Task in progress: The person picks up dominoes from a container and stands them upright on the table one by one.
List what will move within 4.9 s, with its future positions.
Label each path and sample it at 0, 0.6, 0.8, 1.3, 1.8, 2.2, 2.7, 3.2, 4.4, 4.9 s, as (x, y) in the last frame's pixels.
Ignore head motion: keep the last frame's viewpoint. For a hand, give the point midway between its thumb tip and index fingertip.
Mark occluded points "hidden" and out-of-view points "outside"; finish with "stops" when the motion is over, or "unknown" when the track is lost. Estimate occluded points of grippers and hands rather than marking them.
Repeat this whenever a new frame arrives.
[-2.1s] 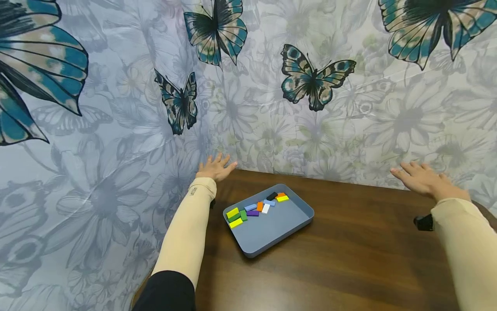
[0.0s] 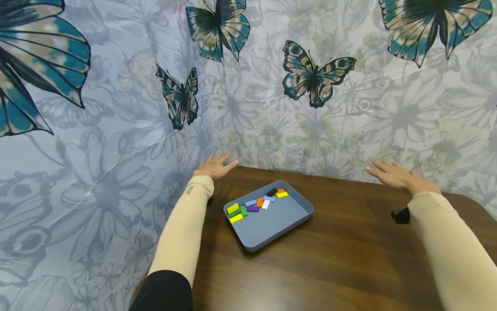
left hand: (233, 157) (232, 161) (231, 161) (233, 165) (231, 175) (232, 184) (229, 193) (227, 202) (230, 212) (231, 212)
right hand: (373, 164) (349, 163) (341, 163) (327, 165) (313, 170) (304, 173) (291, 179) (283, 184) (273, 193) (273, 196)

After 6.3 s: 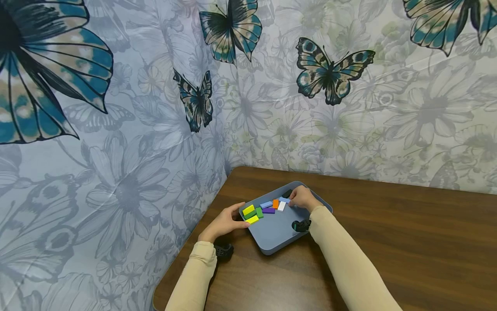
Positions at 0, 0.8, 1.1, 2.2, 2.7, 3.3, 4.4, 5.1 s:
light blue domino: (285, 200) (287, 197) (290, 194) (310, 190) (323, 192) (339, 200) (347, 211) (348, 211)
right hand: (290, 205) (293, 200) (295, 196) (312, 187) (322, 186) (342, 194) (347, 208) (348, 208)

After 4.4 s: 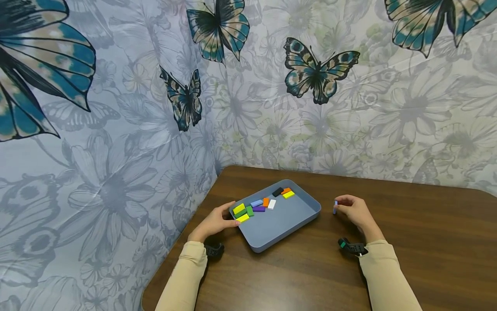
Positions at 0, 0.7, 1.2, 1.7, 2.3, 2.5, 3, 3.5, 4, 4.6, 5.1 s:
right hand: (335, 204) (336, 204) (338, 205) (338, 194) (305, 180) (293, 179) (274, 182) (271, 191) (271, 199) (273, 206) (275, 208)

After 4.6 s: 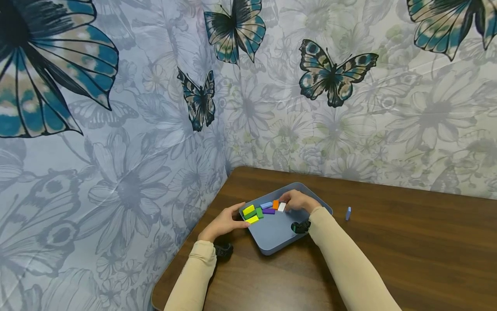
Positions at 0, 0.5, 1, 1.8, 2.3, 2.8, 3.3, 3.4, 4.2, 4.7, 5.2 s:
white domino: (282, 206) (281, 209) (281, 214) (280, 212) (279, 211) (278, 209) (278, 205) (278, 205) (287, 202) (295, 199) (313, 201)
right hand: (282, 208) (285, 210) (286, 214) (284, 212) (282, 210) (280, 208) (280, 204) (280, 203) (288, 199) (295, 194) (314, 195)

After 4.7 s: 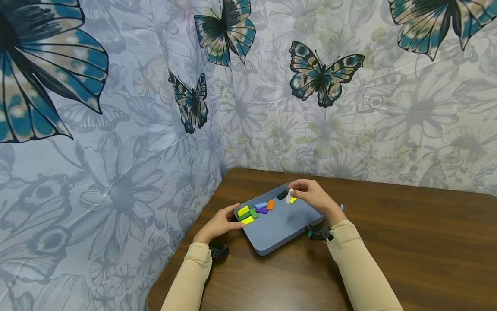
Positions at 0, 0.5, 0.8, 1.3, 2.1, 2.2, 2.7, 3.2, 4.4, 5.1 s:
white domino: (290, 196) (307, 197) (315, 200) (330, 199) (353, 200) (353, 201) (349, 210) (346, 212) stops
right hand: (289, 192) (307, 191) (315, 194) (331, 195) (354, 196) (353, 198) (350, 207) (348, 212) stops

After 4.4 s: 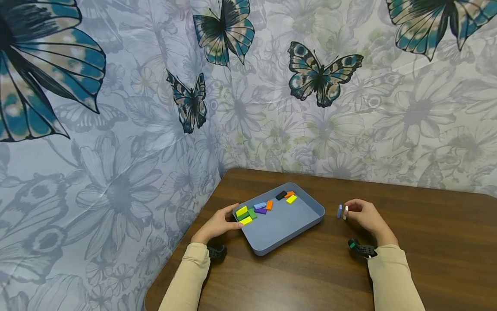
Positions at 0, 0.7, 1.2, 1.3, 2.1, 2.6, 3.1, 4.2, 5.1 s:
right hand: (346, 212) (345, 211) (347, 207) (347, 205) (338, 195) (318, 194) (304, 187) (291, 194) (290, 201)

